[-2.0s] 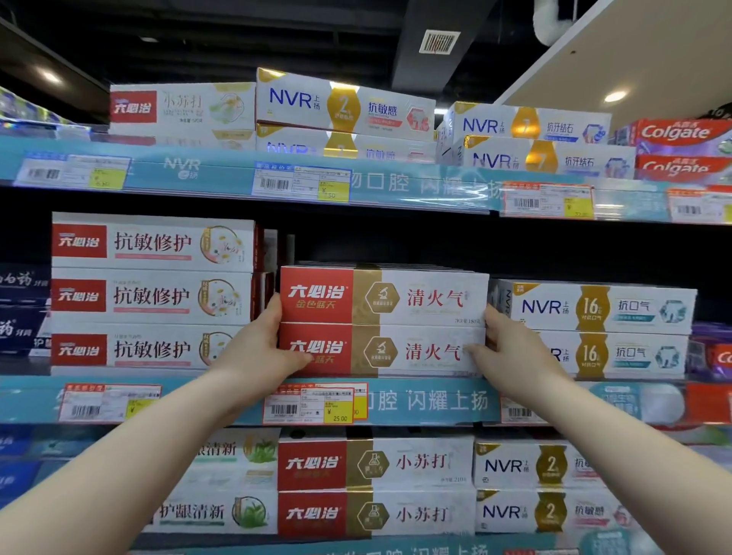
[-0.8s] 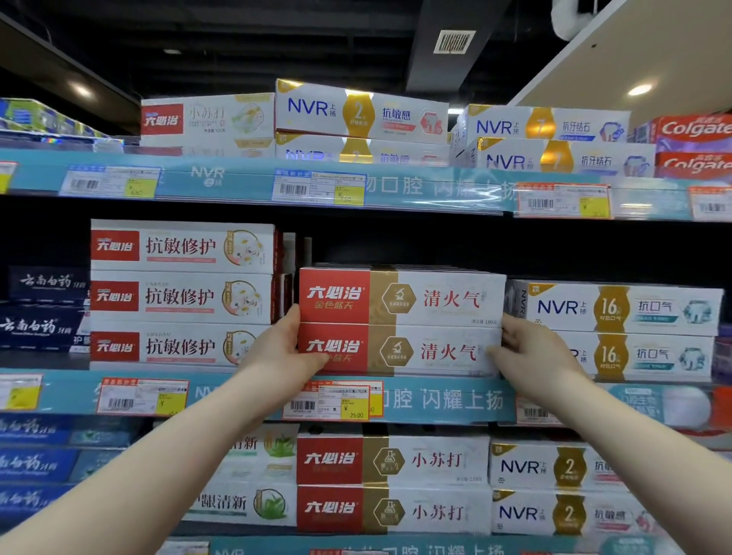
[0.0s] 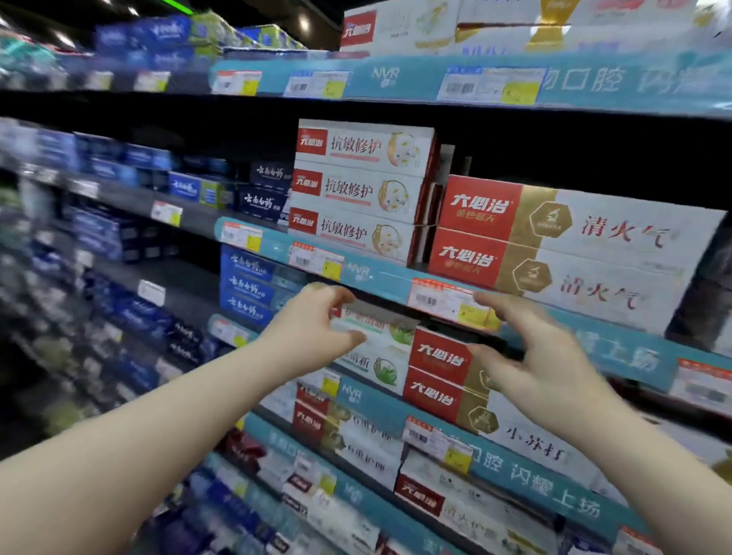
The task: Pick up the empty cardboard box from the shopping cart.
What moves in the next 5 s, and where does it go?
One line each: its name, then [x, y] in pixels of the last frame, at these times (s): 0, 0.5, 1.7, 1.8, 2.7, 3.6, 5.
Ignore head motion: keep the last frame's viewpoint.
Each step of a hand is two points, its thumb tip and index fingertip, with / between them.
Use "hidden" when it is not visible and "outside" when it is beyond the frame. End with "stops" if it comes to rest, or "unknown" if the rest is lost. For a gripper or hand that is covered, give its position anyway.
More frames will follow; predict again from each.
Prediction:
left hand: [369, 326]/[357, 288] [50, 446]/[45, 426] outside outside outside outside outside
right hand: [468, 340]/[467, 283] [160, 416]/[169, 366] outside outside outside outside outside

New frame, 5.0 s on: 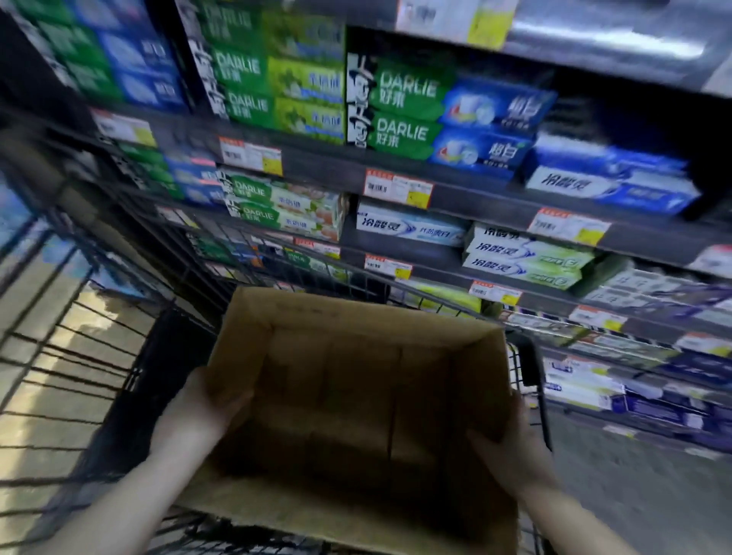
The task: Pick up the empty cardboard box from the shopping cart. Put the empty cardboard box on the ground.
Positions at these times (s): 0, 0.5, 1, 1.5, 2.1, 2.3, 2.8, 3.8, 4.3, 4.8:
empty brown cardboard box: [357, 421] [428, 450] hidden hidden hidden hidden hidden outside outside outside
left hand: [252, 387]/[214, 371] [207, 431]/[100, 406] unknown
right hand: [467, 429]/[505, 388] [652, 436]/[695, 361] unknown

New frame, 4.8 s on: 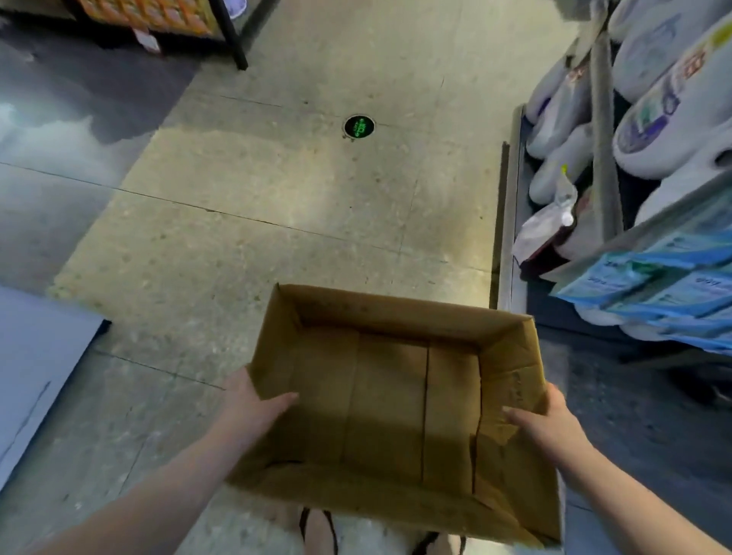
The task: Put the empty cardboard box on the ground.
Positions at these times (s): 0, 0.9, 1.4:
empty brown cardboard box: [395, 412] [376, 369] [380, 371]
left hand: [299, 391]/[259, 370] [329, 358]/[308, 347] [333, 358]/[317, 348]
right hand: [497, 401]/[526, 377] [433, 380]/[447, 372] [427, 378]/[444, 366]

